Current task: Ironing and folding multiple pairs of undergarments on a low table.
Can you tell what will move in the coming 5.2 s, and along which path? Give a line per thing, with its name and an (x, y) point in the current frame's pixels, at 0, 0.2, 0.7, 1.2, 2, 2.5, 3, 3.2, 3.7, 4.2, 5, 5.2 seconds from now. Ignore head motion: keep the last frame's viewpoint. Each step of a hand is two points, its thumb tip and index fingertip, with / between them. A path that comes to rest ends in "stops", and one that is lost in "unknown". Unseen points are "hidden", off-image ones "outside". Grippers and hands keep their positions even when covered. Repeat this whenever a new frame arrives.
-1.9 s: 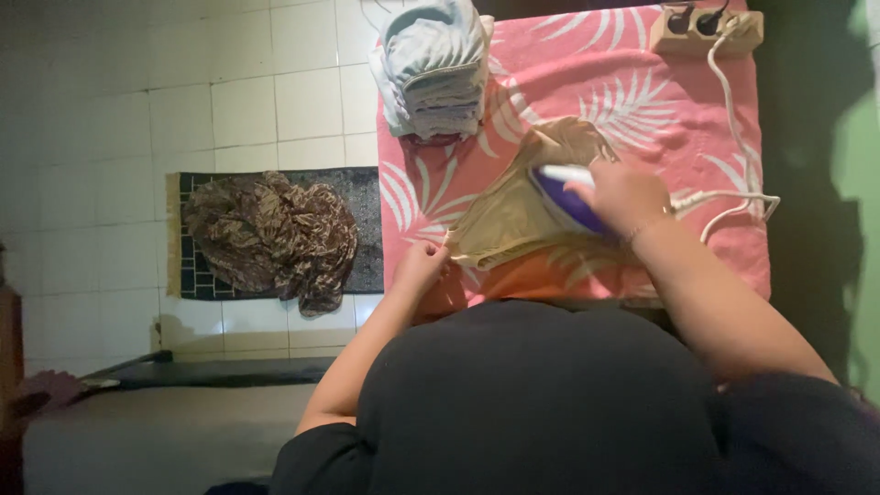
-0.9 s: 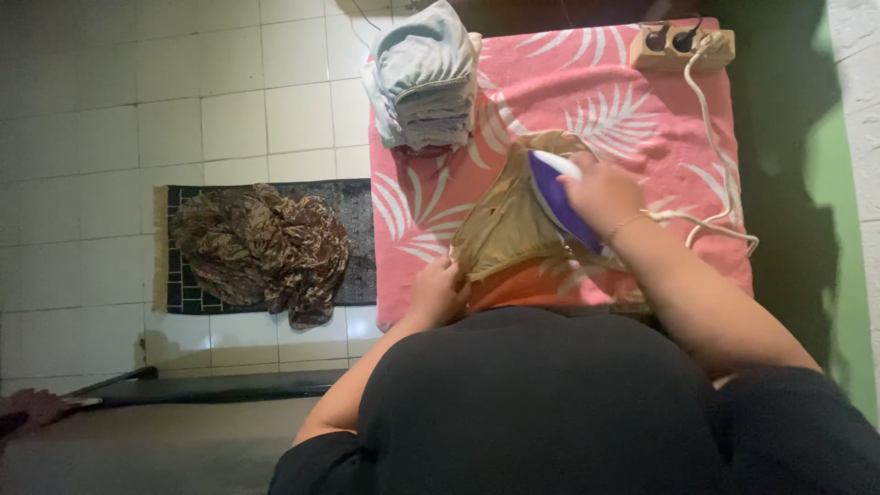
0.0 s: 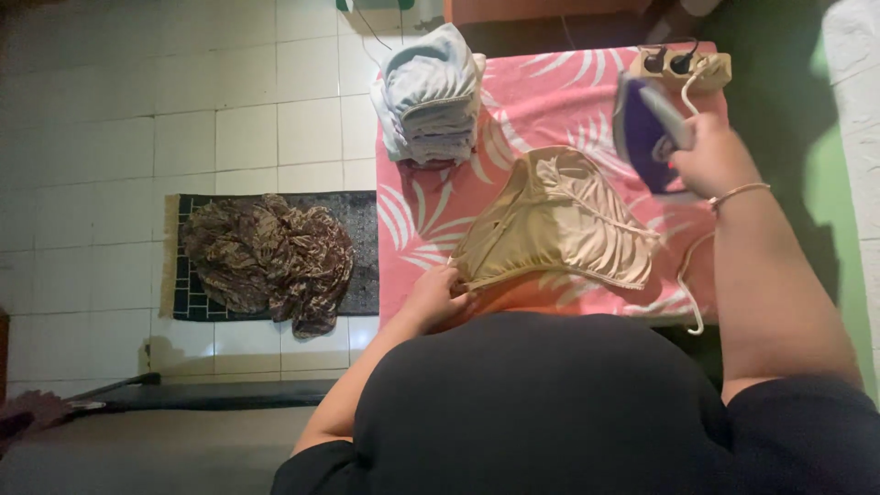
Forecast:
purple and white iron: (652, 135) (688, 114) (692, 135) (673, 113) (665, 85) stops
tan underwear: (557, 227) (560, 226) (561, 223) (551, 216) (516, 220) (535, 218) (524, 215) (517, 209) (523, 213) (505, 227) (537, 214) (539, 219)
left hand: (470, 297)/(459, 286) (468, 297)/(459, 285) (464, 290)/(451, 280) (462, 292)/(449, 281) (463, 285)/(430, 260) (440, 258)/(426, 244) (457, 203)/(455, 195) (430, 205)/(429, 197) (428, 261)/(417, 264) (445, 252)/(445, 252) (564, 240)/(551, 224) (574, 285)/(574, 248)
right hand: (673, 156)/(686, 131) (684, 141)/(701, 121) (673, 170)/(689, 145) (651, 155)/(677, 138) (527, 150)/(528, 122) (540, 237)/(541, 229) (585, 194)/(575, 172) (592, 188)/(586, 175) (604, 240)/(623, 244) (532, 235)/(529, 227) (654, 198)/(660, 195) (662, 190)/(687, 171)

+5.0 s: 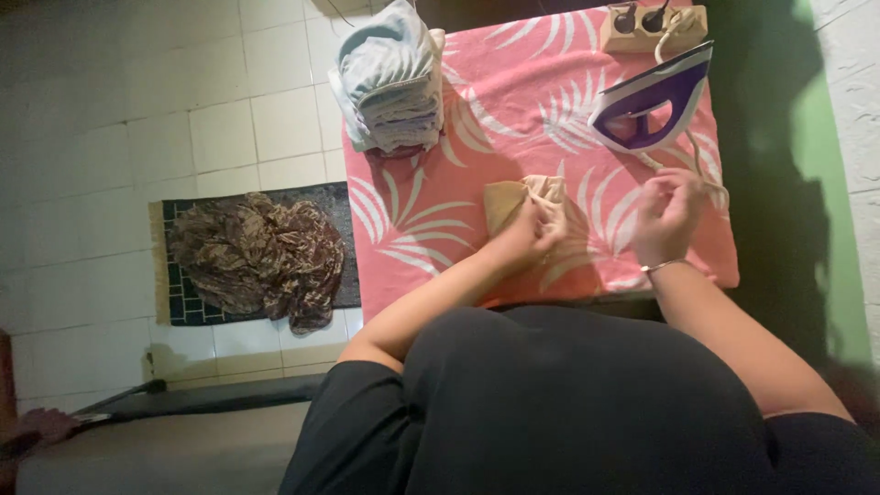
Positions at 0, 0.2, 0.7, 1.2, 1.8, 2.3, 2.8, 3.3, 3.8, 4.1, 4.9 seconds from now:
purple and white iron: (649, 104) (649, 104) (606, 112) (502, 239) (538, 207) (603, 176) (569, 205) (485, 240) (500, 254) (514, 206) (581, 98)
tan underwear: (524, 209) (526, 214) (504, 221) (504, 221) (498, 235) (442, 193) (491, 231) (479, 242) (479, 242) (479, 242) (500, 217)
left hand: (557, 232)/(544, 216) (568, 277)/(567, 240) (454, 277)/(451, 277) (421, 270)/(423, 276) (493, 266)/(479, 253) (456, 197)/(442, 178) (499, 293)/(498, 272) (439, 289)/(434, 283) (434, 287)/(428, 281) (442, 270)/(425, 260) (484, 237)/(481, 237)
right hand: (646, 188)/(652, 185) (655, 179)/(680, 159) (632, 138)/(651, 128) (504, 249)/(522, 231) (540, 173)/(565, 175) (616, 126)/(634, 152) (574, 161)/(582, 155) (473, 226)/(493, 216) (485, 244)/(506, 233) (488, 181)/(503, 166) (591, 106)/(601, 95)

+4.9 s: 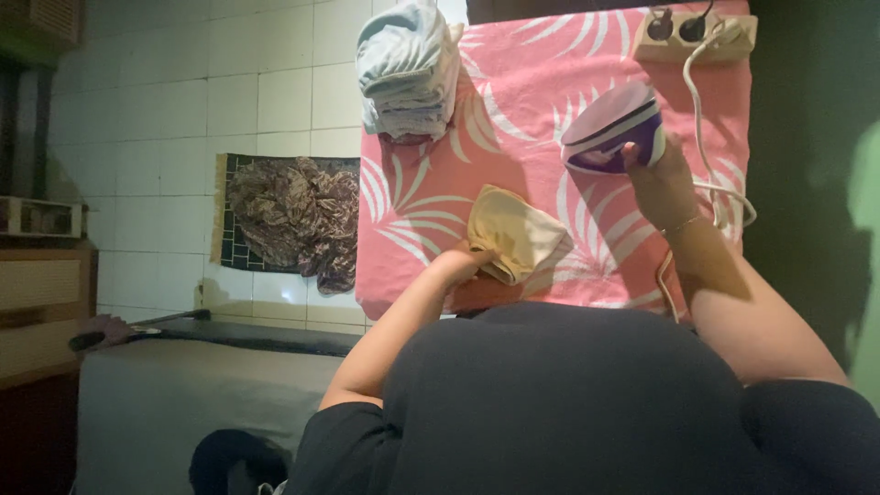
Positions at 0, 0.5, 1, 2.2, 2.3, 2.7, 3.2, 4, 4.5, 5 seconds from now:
purple and white iron: (613, 133) (616, 137) (633, 99) stops
tan underwear: (516, 235) (507, 234) (431, 110) (446, 37) (450, 40) (486, 38) (366, 125) stops
cream underwear: (289, 447) (289, 447) (289, 447) (289, 447) (289, 447) (289, 447) (289, 447) (289, 447) (289, 447) outside
left hand: (497, 253)/(495, 252) (480, 245)/(479, 237) (397, 111)/(425, 107) (481, 115)/(479, 74) (483, 122)/(482, 74) (485, 120)/(488, 82) (375, 279)/(368, 259) (241, 484)/(223, 479) outside (168, 455)/(175, 455)
right hand: (626, 146)/(637, 138) (626, 157)/(635, 143) (728, 179)/(766, 148) (682, 249)/(713, 226) (677, 255)/(708, 234) (641, 265)/(667, 241) (541, 302)/(548, 275) (342, 372)/(323, 360) (322, 397)/(302, 387) (337, 390)/(321, 374)

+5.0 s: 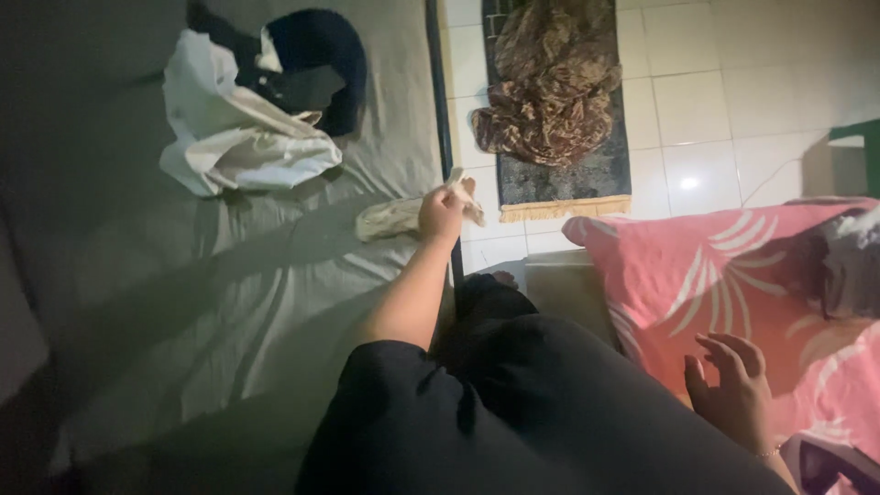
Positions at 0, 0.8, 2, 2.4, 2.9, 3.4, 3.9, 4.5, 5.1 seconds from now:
purple and white iron: (833, 465) (833, 465) outside outside outside outside outside stops
cream underwear: (417, 210) (737, 358) (800, 382) (824, 393) (813, 400) (813, 393) (848, 393) outside outside
left hand: (457, 190)/(452, 191) (751, 338)/(763, 308) (840, 374)/(841, 367) (875, 382)/(868, 374) (852, 384)/(855, 385) (844, 380)/(839, 375) (859, 384)/outside outside outside
right hand: (690, 359)/(705, 338) (792, 373)/(862, 339) outside outside outside outside outside outside outside

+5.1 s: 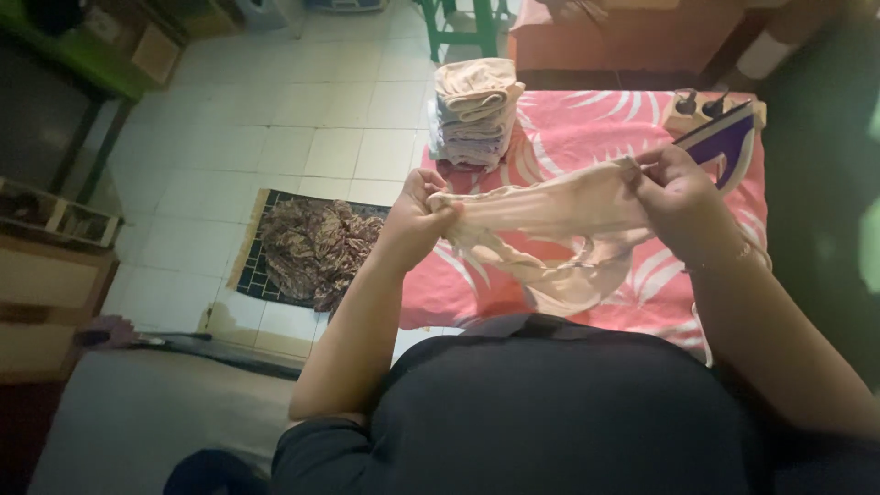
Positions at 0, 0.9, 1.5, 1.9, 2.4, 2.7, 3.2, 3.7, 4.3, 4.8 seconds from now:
cream underwear: (553, 227) (522, 237) (550, 220) (544, 221) (531, 224) (526, 188) (527, 189) (567, 251) (510, 222) (519, 229)
left hand: (461, 205)/(448, 186) (469, 248)/(487, 222) (471, 178)/(466, 185) (472, 205)/(467, 181) (453, 174)/(453, 170) (410, 137)/(419, 135) (401, 151)/(401, 132) (405, 140)/(404, 145) (396, 151)/(397, 157) (398, 173)/(393, 168)
right hand: (631, 167)/(633, 165) (546, 251)/(552, 245) (587, 147)/(599, 138) (528, 255)/(540, 246) (612, 221)/(619, 205) (652, 203)/(649, 204) (682, 211)/(685, 207) (683, 244)/(672, 259) (645, 232)/(649, 226) (711, 256)/(716, 260)

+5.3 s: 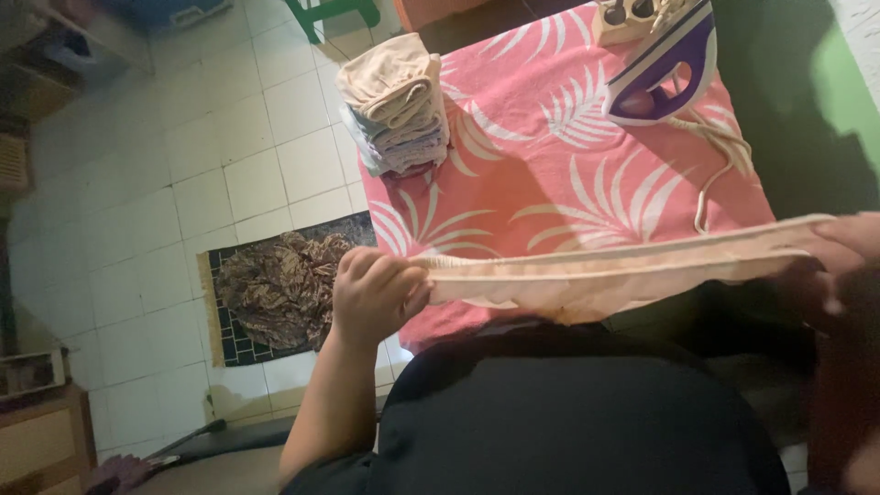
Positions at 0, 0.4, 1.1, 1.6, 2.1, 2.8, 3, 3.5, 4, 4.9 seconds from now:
purple and white iron: (664, 69) (664, 69) (664, 69) (664, 69) (664, 69) (664, 69) (664, 69) (664, 69) (683, 105) (558, 201)
cream underwear: (605, 279) (520, 219) (515, 215) (508, 225) (522, 227) (530, 246) (530, 248) (532, 241) stops
left hand: (435, 277)/(418, 278) (425, 190)/(414, 194) (425, 234)/(409, 214) (416, 234)/(396, 219) (481, 279)/(468, 270) (504, 282)/(501, 259) (510, 287)/(487, 232) (455, 275)/(426, 244) (431, 258)/(411, 248) (471, 280)/(429, 241)
right hand: (813, 227)/(817, 222) (613, 150)/(613, 135) (548, 294)/(528, 285) (513, 221)/(512, 216) (570, 240)/(574, 230) (565, 261)/(546, 245) (560, 260)/(556, 222) (643, 221)/(670, 193) (690, 151)/(710, 134) (575, 218)/(603, 214)

